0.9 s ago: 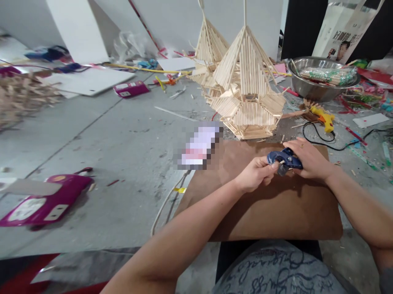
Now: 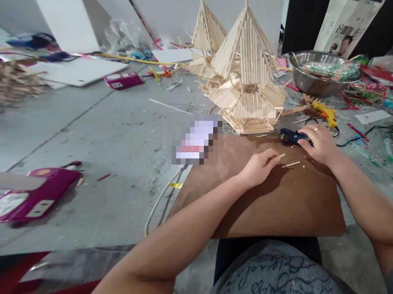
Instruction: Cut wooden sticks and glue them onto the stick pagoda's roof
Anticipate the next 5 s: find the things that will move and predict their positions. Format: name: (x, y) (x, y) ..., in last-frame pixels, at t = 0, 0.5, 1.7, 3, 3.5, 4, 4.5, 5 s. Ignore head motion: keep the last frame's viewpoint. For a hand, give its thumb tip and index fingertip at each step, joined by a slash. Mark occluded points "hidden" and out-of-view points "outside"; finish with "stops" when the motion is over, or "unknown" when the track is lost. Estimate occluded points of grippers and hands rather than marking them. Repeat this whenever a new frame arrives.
short wooden stick: (280, 157) (282, 160) (283, 159) (280, 153) (270, 145) (279, 152) (283, 148) (284, 143)
left hand: (279, 159)/(278, 163) (282, 162)/(282, 167) (282, 161)/(284, 164) (277, 154)/(276, 158) (271, 144)/(272, 148) (278, 152)/(275, 163) (267, 141)/(262, 164) (278, 149)/(278, 156)
right hand: (297, 142)/(296, 135) (283, 158)/(289, 166) (284, 150)/(291, 164) (282, 149)/(288, 162) (288, 147)/(287, 140) (281, 155)/(281, 154) (293, 141)/(294, 147) (296, 138)/(294, 139)

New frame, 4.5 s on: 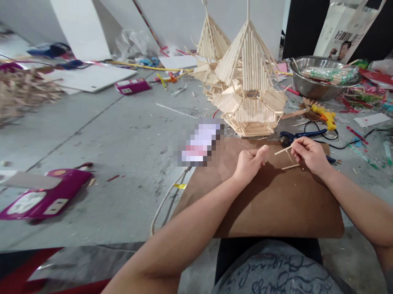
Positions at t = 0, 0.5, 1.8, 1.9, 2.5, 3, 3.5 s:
yellow hot glue gun: (325, 114) (325, 114) (324, 115) (327, 113) (345, 64) (274, 68) (269, 67)
short wooden stick: (283, 150) (284, 146) (263, 107) (258, 104) (227, 75) (229, 80) (230, 80)
left hand: (267, 144)/(262, 166) (277, 152)/(278, 158) (260, 115)/(268, 122) (257, 114)/(264, 120) (229, 84)/(237, 100) (233, 93)/(239, 104) (233, 92)/(239, 104)
right hand: (292, 144)/(294, 150) (295, 141)/(294, 142) (324, 121)/(328, 123) (328, 119)/(331, 120) (327, 92)/(328, 84) (265, 90)/(285, 99) (261, 91)/(276, 96)

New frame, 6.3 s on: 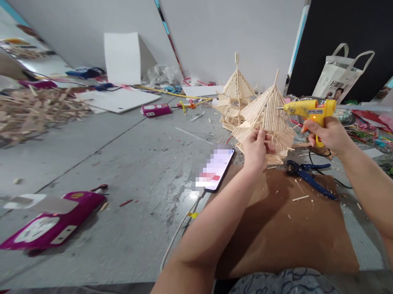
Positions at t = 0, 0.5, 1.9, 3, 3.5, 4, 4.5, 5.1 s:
yellow hot glue gun: (311, 110) (295, 113) (294, 111) (293, 114) (294, 109) (293, 117) (305, 119) (312, 117)
right hand: (303, 121)/(303, 127) (286, 127)/(293, 132) (285, 126)/(300, 132) (286, 130)/(299, 135) (286, 125)/(296, 128) (286, 131)/(294, 133) (297, 133)/(311, 141) (306, 131)/(315, 140)

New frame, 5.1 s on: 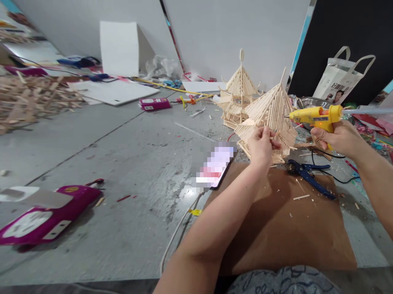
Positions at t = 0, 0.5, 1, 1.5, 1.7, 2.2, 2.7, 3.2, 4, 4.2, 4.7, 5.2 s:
yellow hot glue gun: (317, 117) (329, 123) (322, 145) hidden hidden hidden hidden hidden hidden hidden (327, 147) (327, 147)
right hand: (310, 130)/(319, 139) (324, 125)/(324, 130) (325, 141)/(327, 150) (299, 110)/(304, 107) (293, 110)/(297, 108) (288, 112)/(291, 112) (284, 112)/(286, 114) (285, 115)/(286, 115) (287, 110)/(291, 101) (278, 106)/(289, 84) (274, 111)/(286, 83) (270, 112)/(287, 84)

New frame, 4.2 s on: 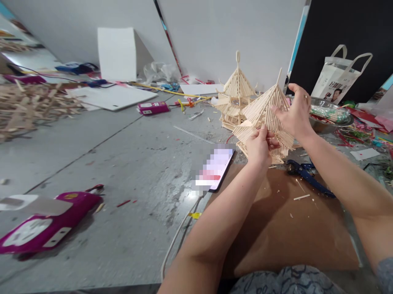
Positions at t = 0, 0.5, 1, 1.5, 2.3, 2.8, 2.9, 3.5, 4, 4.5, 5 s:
left hand: (266, 124)/(269, 132) (264, 124)/(269, 131) (266, 124)/(269, 131) (265, 123)/(269, 131) (265, 125)/(270, 131) (262, 126)/(272, 130) (262, 128)/(272, 130) (300, 148)/(300, 157) (248, 157)/(242, 151) (258, 159)/(258, 153) (260, 161)/(259, 153)
right hand: (276, 107)/(285, 84) (272, 111)/(283, 83) (268, 113)/(284, 84) (270, 113)/(283, 84) (269, 115)/(283, 85) (280, 115)/(294, 93) (285, 117)/(297, 97) (311, 157)/(308, 157) (283, 161)/(286, 153) (281, 154)/(280, 153) (284, 154)/(283, 153)

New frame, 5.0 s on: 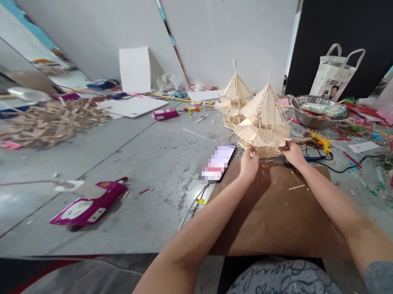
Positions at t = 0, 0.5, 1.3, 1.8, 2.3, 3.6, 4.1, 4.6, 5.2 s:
blue-handled cutters: (309, 159) (309, 159) (309, 159) (309, 159) (309, 159) (309, 159) (309, 159) (309, 159) (301, 163)
short wooden stick: (297, 187) (297, 187) (298, 187) (295, 180) (260, 117) (260, 117) (259, 116) (280, 139) (276, 161)
left hand: (257, 155)/(256, 148) (293, 188)/(290, 192) (291, 196)/(286, 192) (285, 180)/(284, 182) (262, 124)/(259, 133) (259, 123)/(260, 128) (259, 122)/(260, 128) (277, 143)/(275, 150) (279, 161)/(278, 167)
right hand: (280, 148)/(280, 147) (330, 146)/(326, 151) (301, 147)/(299, 150) (304, 143)/(304, 143) (291, 124)/(288, 125) (276, 110)/(275, 104) (278, 113)/(275, 106) (284, 131)/(282, 131) (304, 169)/(309, 168)

